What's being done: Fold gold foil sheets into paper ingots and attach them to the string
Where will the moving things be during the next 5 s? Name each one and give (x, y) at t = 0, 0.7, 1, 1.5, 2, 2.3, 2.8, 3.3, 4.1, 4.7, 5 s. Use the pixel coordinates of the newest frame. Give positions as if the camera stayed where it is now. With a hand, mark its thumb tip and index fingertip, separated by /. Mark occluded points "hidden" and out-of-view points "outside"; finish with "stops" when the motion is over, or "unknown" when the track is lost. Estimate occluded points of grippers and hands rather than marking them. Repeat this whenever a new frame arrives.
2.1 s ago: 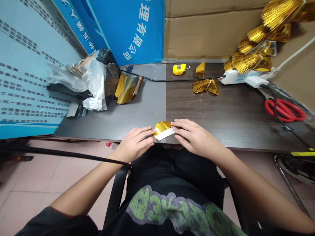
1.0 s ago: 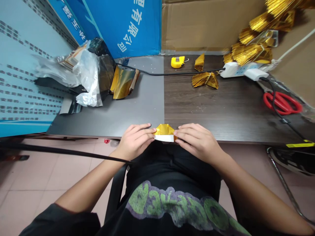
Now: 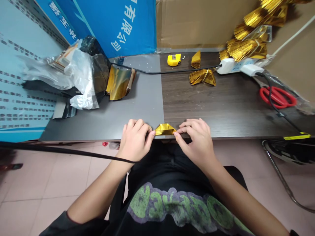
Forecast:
left hand: (154, 131)/(149, 134) (154, 131)/(149, 136) (154, 131)/(149, 136) (154, 131)/(149, 135) (154, 130)/(150, 134) (155, 131)/(150, 134) (154, 130)/(149, 134) (155, 131)/(149, 135) (155, 131)/(149, 135) (151, 131)/(145, 130) (148, 133)/(152, 127)
right hand: (176, 132)/(178, 134) (177, 130)/(178, 133) (179, 130)/(180, 134) (180, 134)/(179, 134) (180, 134)/(179, 135) (180, 134)/(179, 135) (179, 131)/(179, 136) (181, 132)/(181, 134) (179, 132)/(179, 135) (175, 139)/(169, 132) (175, 139)/(169, 132)

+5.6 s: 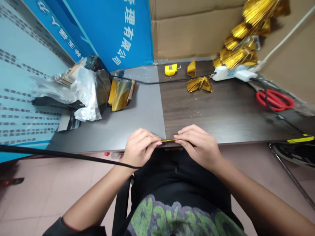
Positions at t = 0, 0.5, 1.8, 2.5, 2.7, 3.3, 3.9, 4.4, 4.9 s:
folded gold foil ingot: (168, 140) (165, 88) (170, 89) (163, 91) (163, 92) (164, 100) stops
string-tied bundle of gold ingots: (199, 85) (199, 85) (199, 85) (197, 84) (196, 85) (178, 94) (173, 94) stops
left hand: (160, 142)/(161, 142) (158, 91)/(155, 95) (168, 92)/(165, 94) (163, 94)/(159, 97) (165, 96)/(160, 98) (165, 103)/(162, 104) (165, 100)/(161, 102) stops
right hand: (177, 139)/(173, 140) (171, 81)/(173, 85) (176, 89)/(175, 89) (196, 88)/(195, 71) (196, 88)/(192, 78) (177, 97)/(176, 89) (177, 97)/(173, 97) (176, 99)/(169, 94) (176, 99)/(167, 97)

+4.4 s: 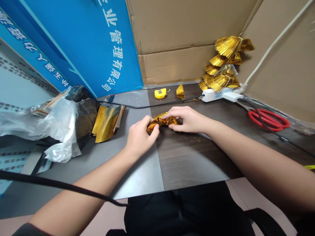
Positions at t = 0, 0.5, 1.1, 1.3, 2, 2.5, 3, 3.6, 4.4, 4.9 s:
right hand: (170, 126)/(161, 120) (169, 126)/(159, 124) (167, 128)/(154, 122) (167, 128)/(154, 123) (165, 127)/(155, 121) (163, 129)/(154, 117) (161, 131)/(153, 117) (165, 127)/(154, 119) (167, 126)/(153, 116) (164, 126)/(153, 118)

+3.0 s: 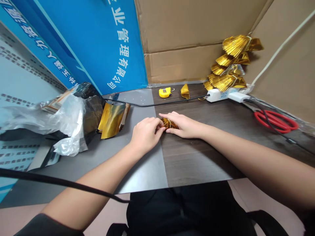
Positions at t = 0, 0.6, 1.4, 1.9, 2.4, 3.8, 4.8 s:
right hand: (166, 130)/(157, 115) (169, 125)/(158, 117) (171, 124)/(158, 115) (168, 124)/(158, 116) (169, 127)/(158, 117) (164, 139)/(160, 114) (165, 135)/(158, 114)

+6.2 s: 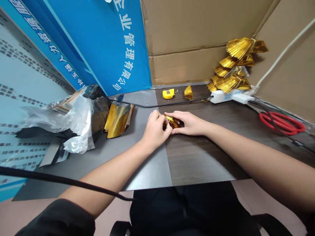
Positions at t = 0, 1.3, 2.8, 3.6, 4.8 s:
right hand: (170, 133)/(162, 115) (178, 125)/(175, 127) (172, 125)/(170, 127) (172, 123)/(170, 125) (171, 122)/(172, 124)

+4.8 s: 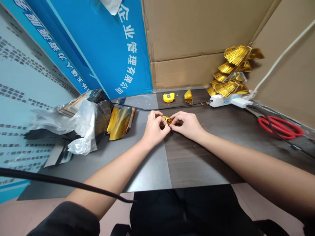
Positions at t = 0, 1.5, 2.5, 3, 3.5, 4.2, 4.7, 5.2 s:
left hand: (166, 125)/(165, 126) (163, 125)/(163, 126) (162, 127)/(159, 126) (163, 127)/(160, 125) (174, 131)/(163, 112) (175, 129)/(163, 113) (168, 128)/(166, 122) (166, 128)/(163, 126)
right hand: (172, 125)/(172, 127) (172, 126)/(174, 125) (171, 125)/(167, 121) (168, 127)/(165, 118) (169, 134)/(172, 111) (167, 129)/(169, 112) (174, 125)/(169, 120) (172, 127)/(172, 125)

